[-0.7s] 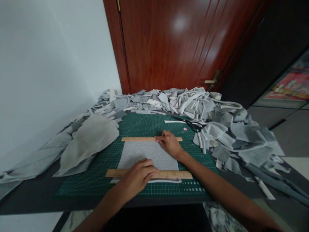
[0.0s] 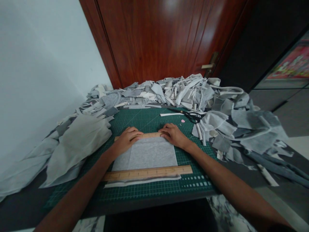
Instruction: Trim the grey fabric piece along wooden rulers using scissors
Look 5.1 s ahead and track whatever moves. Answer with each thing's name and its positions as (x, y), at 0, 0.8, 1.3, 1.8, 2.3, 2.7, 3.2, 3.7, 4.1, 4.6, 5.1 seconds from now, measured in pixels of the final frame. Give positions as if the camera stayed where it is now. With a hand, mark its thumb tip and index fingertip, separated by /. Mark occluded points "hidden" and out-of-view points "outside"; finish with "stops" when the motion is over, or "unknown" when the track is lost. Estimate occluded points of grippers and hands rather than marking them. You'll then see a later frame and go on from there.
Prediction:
pink tailor's chalk: (183, 121) (183, 121) (183, 121) (183, 121) (183, 121) (183, 121) (183, 120) (183, 120) (161, 131) (151, 134) (151, 134)
left hand: (141, 137)/(143, 135) (140, 134)/(144, 133) (139, 139)/(144, 135) (138, 141)/(144, 141) (139, 142)/(145, 139) (142, 143)/(146, 138) (146, 144)/(146, 137) (149, 146)/(148, 137) stops
right hand: (162, 135)/(158, 132) (162, 133)/(158, 131) (161, 139)/(158, 136) (162, 138)/(160, 136) (163, 138)/(161, 136) (163, 138)/(161, 135) (184, 120)/(182, 118) (183, 121)/(182, 120) (161, 130)/(159, 131) (151, 134)/(150, 136) (151, 134)/(150, 135)

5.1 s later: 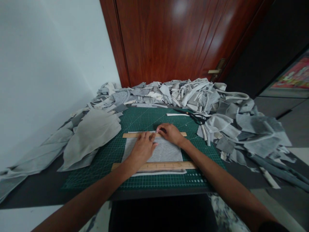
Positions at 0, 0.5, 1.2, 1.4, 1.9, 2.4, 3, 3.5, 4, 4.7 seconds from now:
pink tailor's chalk: (157, 131) (157, 131) (168, 130) (172, 130) (176, 130) (179, 130) (156, 132) (137, 132) (128, 132) (131, 132)
left hand: (157, 144)/(155, 134) (157, 143)/(155, 134) (157, 143)/(154, 134) (157, 143)/(154, 134) (157, 143)/(155, 134) (158, 144)/(155, 134) (156, 144)/(153, 136) (160, 148)/(154, 137) (162, 149)/(154, 137) (162, 150)/(153, 136)
right hand: (158, 131)/(157, 132) (158, 131)/(157, 133) (169, 130)/(169, 132) (172, 130)/(172, 132) (176, 130)/(176, 132) (179, 129)/(178, 131) (157, 132)/(155, 133) (139, 132)/(137, 133) (130, 132)/(129, 133) (134, 131)/(133, 133)

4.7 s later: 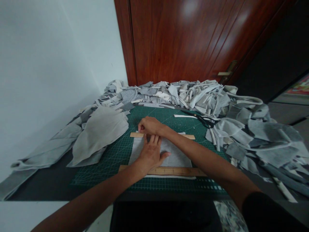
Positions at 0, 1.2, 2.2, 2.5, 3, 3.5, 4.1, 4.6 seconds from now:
wooden ruler: (162, 136) (162, 136) (162, 135) (163, 135) (163, 131) stops
pink tailor's chalk: (139, 131) (162, 131) (186, 127) (193, 125) stops
left hand: (170, 152)/(160, 137) (169, 152)/(160, 136) (161, 146)/(161, 138) (150, 136)/(153, 136) (149, 131)/(152, 132) (146, 130)/(152, 131) (151, 134)/(158, 132) (152, 133)/(158, 133)
right hand: (142, 130)/(140, 132) (164, 131)/(162, 132) (188, 126)/(186, 123) (180, 137)/(177, 137) (181, 133)/(179, 132) (181, 131)/(179, 131) (198, 121)/(194, 120) (207, 123)/(204, 120)

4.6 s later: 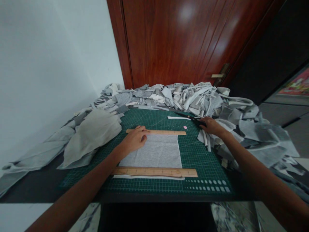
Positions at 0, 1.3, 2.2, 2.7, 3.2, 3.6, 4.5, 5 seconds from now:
black scissors: (195, 121) (230, 110) (203, 140) (208, 139) (212, 138) (205, 133) (201, 135) (201, 133)
right hand: (201, 125)/(198, 122) (238, 125)/(227, 119) (209, 149)/(210, 149) unknown

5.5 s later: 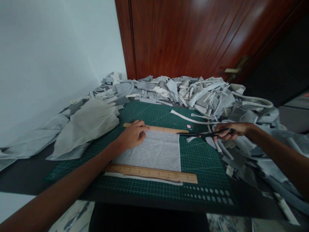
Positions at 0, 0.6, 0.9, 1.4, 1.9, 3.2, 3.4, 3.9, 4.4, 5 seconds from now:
black scissors: (207, 134) (207, 135) (207, 135) (204, 135) (202, 134) (196, 134) (196, 134) (197, 135) (195, 134) (193, 134)
right hand: (218, 137)/(216, 143) (217, 135)/(217, 142) (217, 138)/(218, 142) (214, 136)/(216, 140) (211, 137)/(214, 140) (205, 135)/(208, 140) (202, 132)/(207, 141) (207, 136)/(209, 142) (202, 135)/(205, 140) (199, 135)/(202, 140)

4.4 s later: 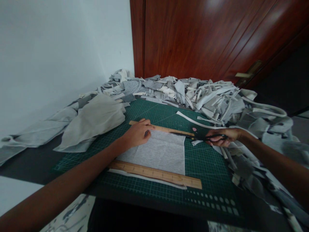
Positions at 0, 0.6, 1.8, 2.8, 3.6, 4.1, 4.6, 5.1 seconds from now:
black scissors: (201, 137) (199, 137) (199, 137) (193, 136) (194, 136) (194, 136) (189, 135) (189, 135)
right hand: (209, 139)/(212, 145) (206, 139)/(208, 144) (207, 138)/(209, 144) (200, 136)/(203, 142) (202, 138)/(205, 141) (203, 138)/(205, 141) (195, 132)/(200, 139) (195, 130)/(200, 139)

